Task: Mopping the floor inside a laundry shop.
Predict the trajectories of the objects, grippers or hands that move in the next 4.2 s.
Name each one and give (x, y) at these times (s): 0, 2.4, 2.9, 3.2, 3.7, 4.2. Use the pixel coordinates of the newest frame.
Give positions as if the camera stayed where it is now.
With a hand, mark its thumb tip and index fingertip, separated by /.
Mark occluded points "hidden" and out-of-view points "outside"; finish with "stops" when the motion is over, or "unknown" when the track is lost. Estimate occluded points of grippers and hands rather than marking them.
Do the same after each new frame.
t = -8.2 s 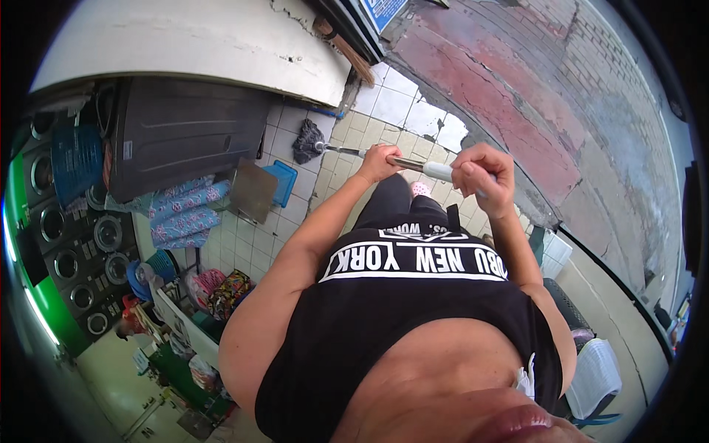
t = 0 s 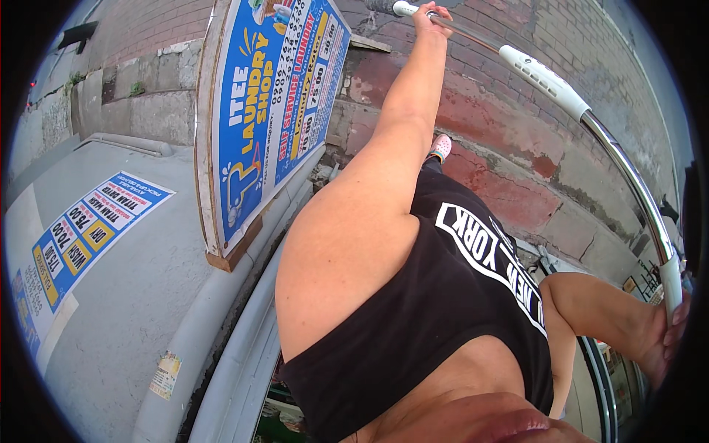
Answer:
string mop with metal handle: (521, 66) (503, 110) (494, 125) (466, 119) (433, 351) (396, 387)
left hand: (429, 2)/(428, 8) (404, 131)/(406, 131) (386, 195)/(394, 194) (374, 215)/(383, 217) (473, 262)/(485, 250) (469, 291)/(465, 286)

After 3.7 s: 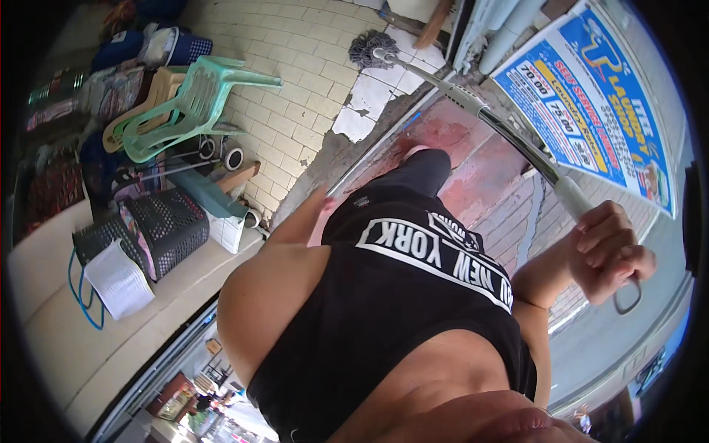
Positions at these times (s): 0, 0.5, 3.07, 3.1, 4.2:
string mop with metal handle: (463, 100) (314, 1) (194, 7) (195, 18) (185, 84)
left hand: (330, 173)/(332, 189) (336, 163)/(320, 159) (251, 33)/(278, 13) (247, 51)/(273, 36) (246, 113)/(265, 100)
right hand: (628, 273)/(622, 257) outside/(468, 8) (89, 36)/(90, 33) (80, 64)/(82, 62) (77, 138)/(80, 145)

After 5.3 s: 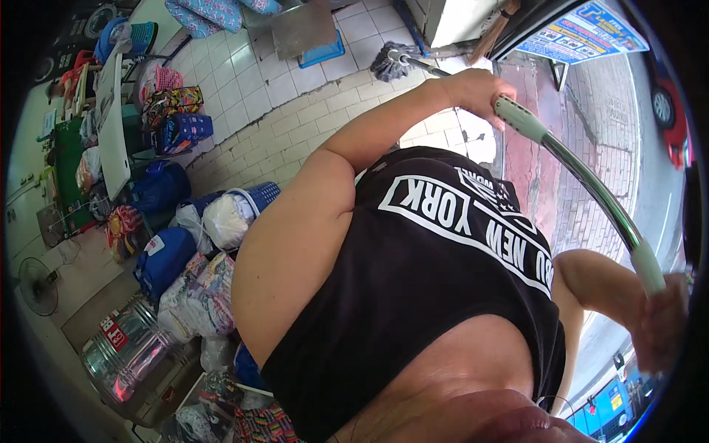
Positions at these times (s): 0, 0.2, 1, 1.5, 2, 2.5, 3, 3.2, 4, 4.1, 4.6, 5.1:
string mop with metal handle: (512, 113) (457, 68) (400, 15) (406, 36) (414, 23) (356, 1) outside outside (356, 1) (354, 2) outside (346, 6)
left hand: (497, 132)/(508, 113) (472, 118)/(479, 82) (422, 26)/(412, 25) (455, 84)/(433, 77) (430, 50)/(419, 41) (391, 30)/(377, 23) (392, 10)/(376, 5) (390, 33)/(374, 24) (388, 38)/(371, 27) (387, 48)/(371, 36) (386, 21)/(370, 18) (389, 43)/(373, 39)

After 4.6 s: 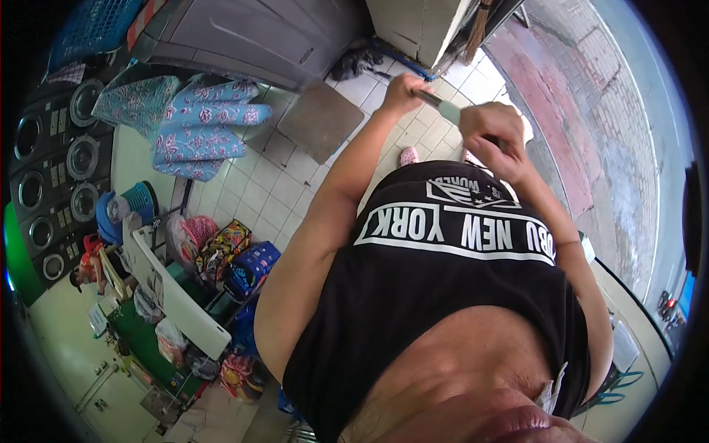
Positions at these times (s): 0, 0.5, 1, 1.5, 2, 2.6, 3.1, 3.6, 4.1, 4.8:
string mop with metal handle: (417, 92) (433, 115) (406, 89) (401, 83) (434, 114) (460, 123) (425, 106) (405, 108) (414, 117) (458, 99)
left hand: (435, 93)/(414, 95) (456, 116)/(436, 118) (423, 88)/(408, 90) (421, 80)/(406, 81) (460, 116)/(439, 112) (497, 143)/(471, 121) (454, 101)/(439, 101) (433, 95)/(419, 100) (439, 104)/(429, 108) (464, 121)/(453, 105)
right hand: (469, 143)/(477, 144) (506, 190)/(512, 192) (442, 143)/(451, 148) (428, 129)/(444, 134) (521, 186)/(520, 176) (631, 355)/(632, 319) (495, 161)/(496, 161) (437, 182)/(442, 184) (456, 186)/(460, 188) unknown

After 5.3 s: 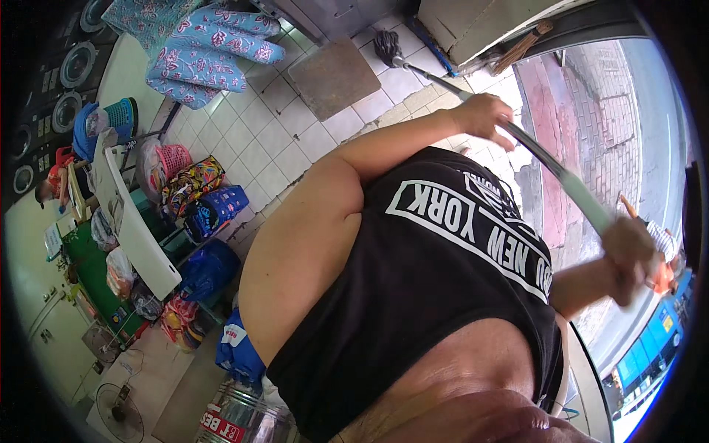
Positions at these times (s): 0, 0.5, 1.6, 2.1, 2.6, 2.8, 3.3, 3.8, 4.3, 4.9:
string mop with metal handle: (498, 121) (454, 70) (461, 81) (491, 135) (519, 171) (483, 132) (472, 85) (471, 118) (457, 134) (452, 148)
left hand: (503, 145)/(501, 124) (463, 77)/(453, 71) (468, 86)/(458, 80) (483, 143)/(484, 124) (511, 164)/(511, 152) (494, 145)/(489, 134) (477, 95)/(472, 86) (485, 122)/(468, 114) (470, 135)/(464, 124) (463, 137)/(453, 132)
right hand: (616, 270)/(616, 261) (519, 128)/(515, 130) (535, 132)/(544, 115) (622, 271)/(632, 223) (615, 370)/(626, 343) (566, 281)/(574, 254) (550, 156)/(553, 147) (543, 229)/(549, 224) (533, 241)/(540, 229) (492, 260)/(505, 255)

